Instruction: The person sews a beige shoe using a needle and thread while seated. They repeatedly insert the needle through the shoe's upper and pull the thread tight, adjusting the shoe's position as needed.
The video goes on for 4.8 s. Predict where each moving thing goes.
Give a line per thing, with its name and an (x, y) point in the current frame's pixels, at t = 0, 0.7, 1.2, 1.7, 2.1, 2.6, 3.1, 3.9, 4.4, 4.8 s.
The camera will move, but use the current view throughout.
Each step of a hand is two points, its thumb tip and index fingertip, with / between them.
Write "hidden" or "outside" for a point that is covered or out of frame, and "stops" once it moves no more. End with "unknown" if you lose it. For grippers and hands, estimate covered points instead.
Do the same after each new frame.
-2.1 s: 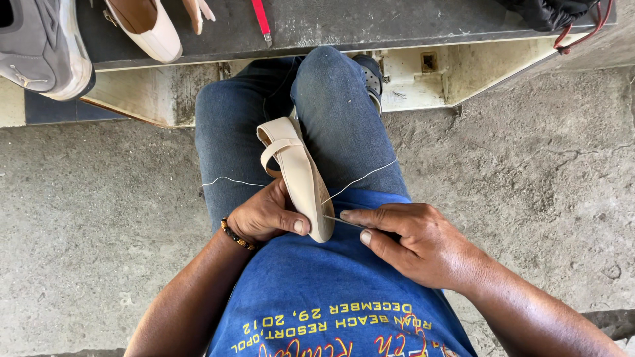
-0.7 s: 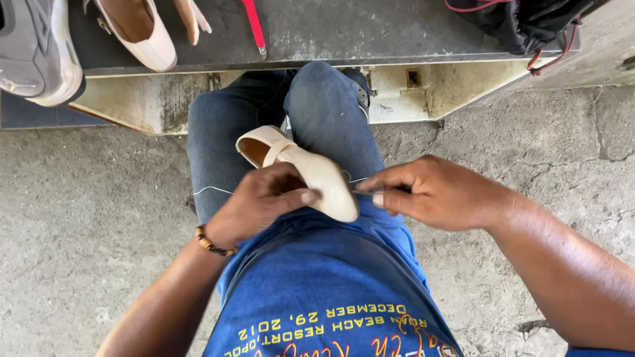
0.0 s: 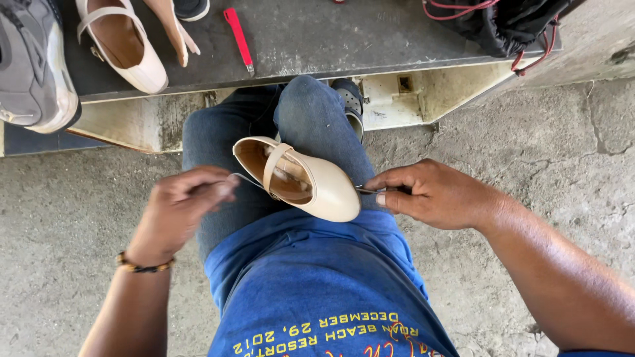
sewing awl needle: (373, 190) (363, 195) (366, 201) (364, 203) (364, 204) (361, 192) (361, 197) (363, 209) (359, 211) (355, 192)
white thread: (250, 180) (357, 182) (363, 181) (360, 182) (361, 181) (257, 201) (357, 183) (356, 185) (356, 186) (362, 182)
left hand: (230, 188)/(235, 185) (314, 191)/(302, 203) (314, 209)/(313, 219) (309, 215)/(306, 226) (317, 204)/(324, 208) (187, 230)/(191, 218) (295, 195)/(307, 193) (311, 218)/(312, 227) (305, 218)/(312, 224) (304, 198)/(309, 202)
right hand: (381, 193)/(364, 189) (369, 192)/(358, 194) (376, 201)/(388, 209) (376, 205)/(385, 211) (356, 205)/(390, 215) (370, 196)/(362, 198) (369, 201)/(356, 205) (376, 212)/(387, 217) (368, 214)/(378, 221) (356, 207)/(393, 204)

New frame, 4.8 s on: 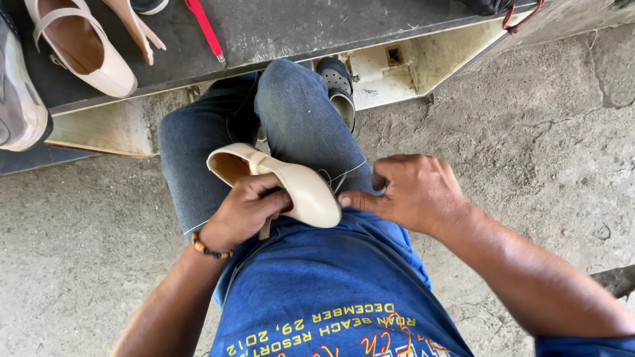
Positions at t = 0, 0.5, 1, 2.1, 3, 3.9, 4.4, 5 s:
beige strap shoe: (283, 180) (278, 182) stops
sewing awl needle: (340, 184) (371, 183) (316, 193) (322, 205) (325, 193) (320, 196) (324, 217) (327, 187)
white thread: (345, 174) (335, 192) (239, 204) (317, 187) (319, 182) stops
left hand: (292, 195)/(297, 198) (285, 181)/(278, 190) (193, 202)/(176, 185) (263, 210)/(257, 193) (263, 206)/(261, 192) (268, 205)/(264, 193) stops
right hand: (343, 200)/(383, 192) (381, 192)/(366, 217) (335, 200)/(323, 193) (343, 206)/(326, 208) (340, 197)/(330, 192) (330, 197)/(319, 194) (336, 213)/(326, 216) (344, 188)/(335, 187)

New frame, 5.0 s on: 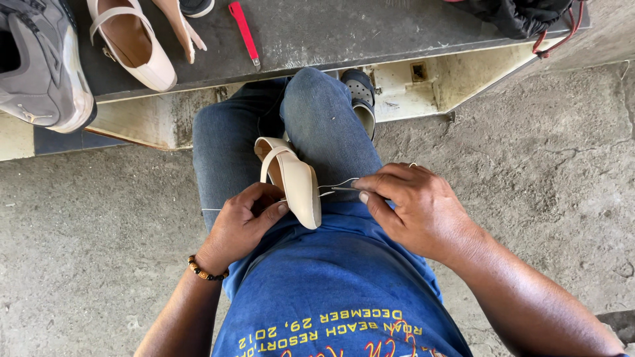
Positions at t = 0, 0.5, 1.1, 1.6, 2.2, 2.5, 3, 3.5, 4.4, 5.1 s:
sewing awl needle: (347, 189) (341, 198) (341, 200) (339, 202) (435, 180) (372, 211) (327, 194) (342, 182) (345, 227) (336, 226)
white thread: (339, 184) (336, 185) (329, 198) (328, 198) (350, 179) (315, 200) (313, 192) (243, 196) (345, 186) (345, 186)
left hand: (289, 202)/(285, 195) (289, 202)/(285, 196) (290, 203)/(286, 195) (291, 203)/(286, 195) (266, 213)/(247, 226) (277, 212)/(274, 200) (275, 200)/(255, 213) (220, 191)/(223, 193) (305, 229)/(308, 208) (300, 230)/(307, 210)
right hand: (364, 192)/(355, 189) (352, 200)/(342, 198) (350, 200)/(340, 198) (348, 204)/(340, 201) (430, 192)/(431, 201) (377, 199)/(386, 227) (304, 212)/(340, 202) (347, 180)/(344, 186) (362, 242)/(341, 219) (354, 240)/(329, 219)

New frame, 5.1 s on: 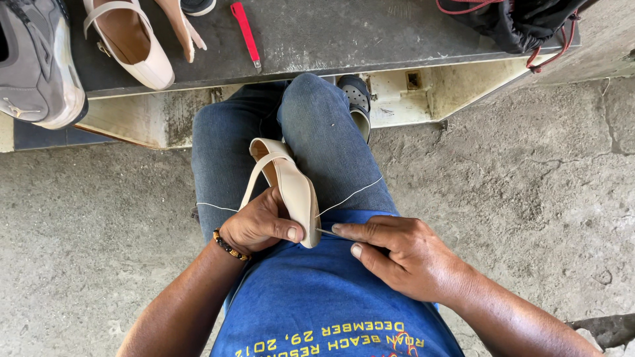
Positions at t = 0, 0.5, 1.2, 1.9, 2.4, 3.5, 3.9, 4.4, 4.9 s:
beige strap shoe: (292, 190) (297, 188) (288, 181) (299, 186) (312, 184) (309, 194) (309, 193) (318, 189) (314, 193)
sewing awl needle: (338, 235) (347, 233) (342, 224) (362, 210) (381, 185) (387, 209) (376, 210) (378, 197) (383, 209)
white thread: (349, 196) (349, 196) (349, 196) (349, 196) (264, 198) (383, 188) (381, 189) (381, 191) (295, 258)
left hand: (301, 237)/(308, 217) (337, 237)/(332, 227) (341, 228)/(338, 214) (342, 226)/(338, 209) (219, 206)/(228, 203) (329, 212)/(315, 224) (323, 208)/(315, 212) (310, 199)/(314, 195) (207, 303)/(218, 296)
right hand: (356, 249)/(331, 228) (375, 253)/(348, 227) (366, 240)/(333, 220) (374, 210)/(356, 202) (399, 187)/(379, 184) (401, 212)/(399, 212) (375, 209)/(396, 219) (378, 201)/(373, 212) (395, 216)/(394, 225)

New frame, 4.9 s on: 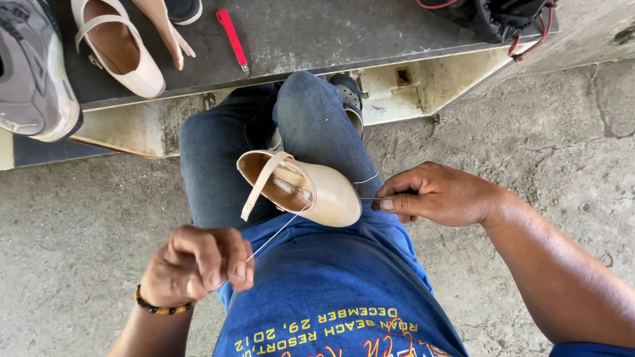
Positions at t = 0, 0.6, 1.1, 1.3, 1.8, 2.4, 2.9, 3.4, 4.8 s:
beige strap shoe: (305, 188) (310, 192) (304, 192) (304, 192) (306, 187) (302, 189) (294, 186) stops
sewing awl needle: (373, 199) (389, 206) (377, 201) (367, 206) (377, 189) (363, 213) (362, 221) (347, 220) (347, 195)
white thread: (273, 236) (368, 182) (365, 183) (365, 183) (368, 186) (352, 187) (349, 184) (349, 183) (340, 185)
left hand: (201, 292)/(212, 286) (327, 209)/(331, 213) (321, 208)/(303, 218) (321, 207)/(313, 211) (326, 197)/(319, 195) (299, 182)/(285, 194) (290, 177)/(282, 187) (294, 177)/(285, 186) (252, 195)/(246, 204)
right hand: (384, 206)/(385, 214) (396, 206)/(387, 213) (391, 203)/(392, 202) (367, 204)/(380, 218) (379, 198)/(378, 220) (376, 233)/(382, 238) (374, 230)/(359, 228) (359, 228)/(348, 228) (317, 227)/(341, 212)

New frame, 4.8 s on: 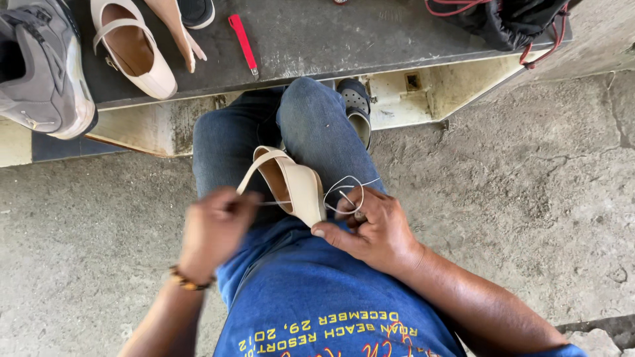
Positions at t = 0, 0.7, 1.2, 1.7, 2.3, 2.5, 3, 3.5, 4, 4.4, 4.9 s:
beige strap shoe: (295, 186) (296, 190) (296, 190) (293, 191) (298, 187) (299, 187) (296, 188) (287, 193) (279, 194) stops
sewing awl needle: (348, 200) (348, 209) (349, 208) (478, 197) (345, 188) (341, 189) (360, 186) (373, 179) (321, 221) stops
white thread: (342, 190) (347, 190) (339, 204) (366, 200) (217, 209) (288, 204) (275, 207) (340, 200) stops
left hand: (256, 198)/(250, 206) (284, 223)/(283, 198) (278, 218)/(277, 201) (252, 225)/(249, 230) (307, 213)/(300, 200) (290, 208)/(273, 213) (255, 210)/(252, 203) (315, 238)/(309, 179) (299, 246)/(294, 183) (296, 245)/(293, 186) (290, 245)/(298, 187)
right hand: (318, 231)/(342, 217) (368, 218)/(361, 215) (368, 212)/(359, 208) (460, 220)/(457, 229) (323, 218)/(359, 201) (321, 218)/(359, 203) (348, 199)/(352, 206) (377, 197)/(367, 197) (339, 241)/(321, 214) (337, 233)/(317, 215) (340, 235)/(317, 218)

